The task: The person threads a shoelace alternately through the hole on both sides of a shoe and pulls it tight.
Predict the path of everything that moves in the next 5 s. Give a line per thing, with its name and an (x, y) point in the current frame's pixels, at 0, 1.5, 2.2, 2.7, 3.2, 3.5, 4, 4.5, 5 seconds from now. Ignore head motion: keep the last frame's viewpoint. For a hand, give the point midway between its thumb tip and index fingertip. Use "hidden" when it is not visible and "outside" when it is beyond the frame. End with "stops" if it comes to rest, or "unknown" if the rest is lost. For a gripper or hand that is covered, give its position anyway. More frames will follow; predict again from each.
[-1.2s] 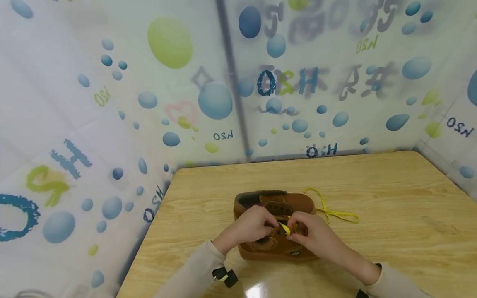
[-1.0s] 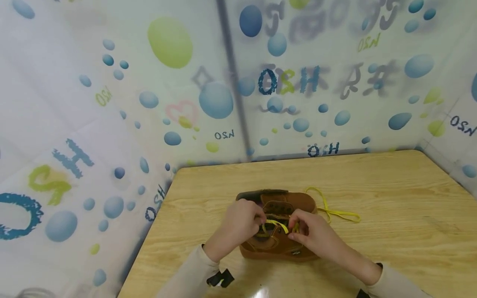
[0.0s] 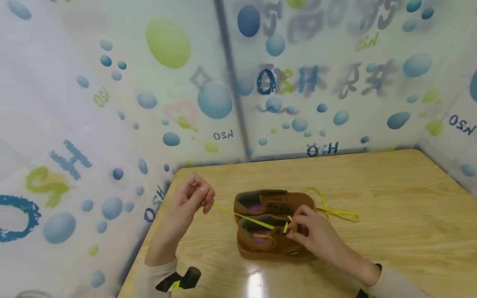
yellow shoelace: (261, 223) (285, 225) (278, 218) (275, 223) (284, 226) stops
left hand: (207, 191) (255, 228) (271, 202) (277, 203) (277, 210) (280, 209) (280, 210) (281, 210) (279, 215)
right hand: (284, 234) (284, 234) (284, 234) (283, 219) stops

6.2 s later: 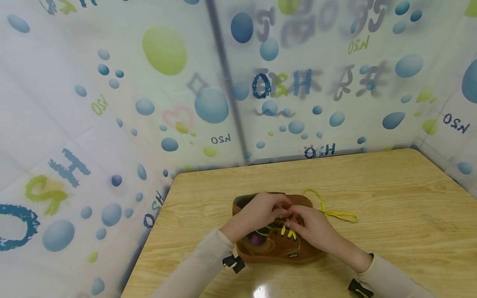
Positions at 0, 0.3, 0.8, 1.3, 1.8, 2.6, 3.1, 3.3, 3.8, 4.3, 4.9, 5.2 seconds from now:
yellow shoelace: (283, 230) (277, 223) (279, 225) (280, 225) (278, 226) (279, 224) (280, 223) (280, 223) (281, 226) (280, 227) (281, 229) (271, 231)
left hand: (285, 208) (274, 205) (272, 220) (276, 218) (269, 219) (269, 225) (262, 221) (255, 218) (259, 228) (256, 227) (265, 226) (263, 230)
right hand: (281, 222) (280, 222) (280, 222) (279, 222) (279, 222) (280, 222) (279, 222) (280, 223) (280, 223) (280, 224) (277, 225) (272, 232)

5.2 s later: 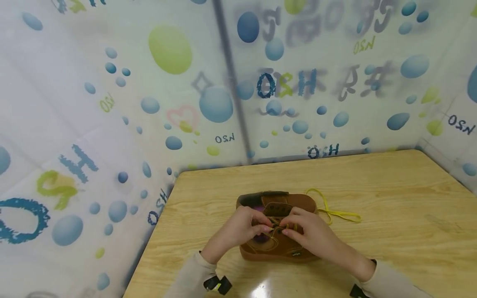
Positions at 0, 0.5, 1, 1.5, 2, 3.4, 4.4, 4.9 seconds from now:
left hand: (267, 229) (268, 230) (268, 232) (267, 231) (272, 230) (258, 215) (269, 226) (272, 229)

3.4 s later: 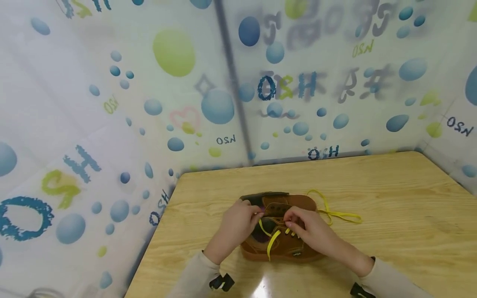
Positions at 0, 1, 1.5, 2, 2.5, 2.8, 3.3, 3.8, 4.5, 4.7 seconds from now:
left hand: (259, 215) (269, 226) (272, 229) (271, 229) (272, 228) (272, 224) (276, 219) (275, 217) (275, 221) (275, 221)

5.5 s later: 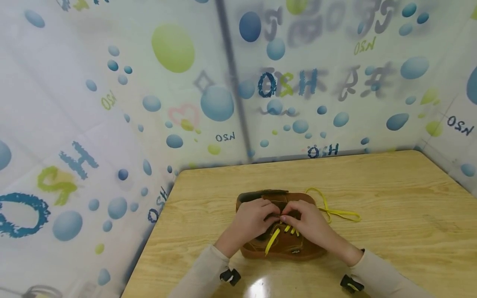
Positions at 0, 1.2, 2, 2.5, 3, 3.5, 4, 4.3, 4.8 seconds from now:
yellow shoelace: (278, 231) (273, 232) (277, 230) (278, 230) (278, 230) (278, 231) (274, 218) (276, 229) (277, 228)
left hand: (277, 217) (259, 206) (271, 220) (270, 219) (274, 216) (276, 216) (247, 193) (261, 227) (267, 240)

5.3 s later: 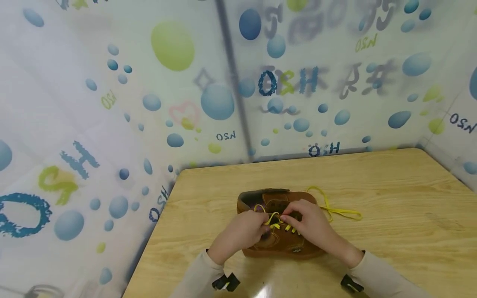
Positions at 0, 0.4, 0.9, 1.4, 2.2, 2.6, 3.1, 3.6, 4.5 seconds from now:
yellow shoelace: (277, 223) (278, 224) (283, 224) (288, 224) stops
yellow shoelace: (332, 209) (332, 209) (332, 209) (323, 206) (333, 211) (328, 213) (302, 201) (316, 189) (325, 194)
left hand: (264, 229) (265, 229) (265, 233) (264, 207) (262, 199) (262, 202) (278, 205) (278, 203) (279, 199)
right hand: (278, 218) (278, 219) (283, 212) (319, 206) (338, 206) (320, 203) (300, 203) (292, 211) (285, 210)

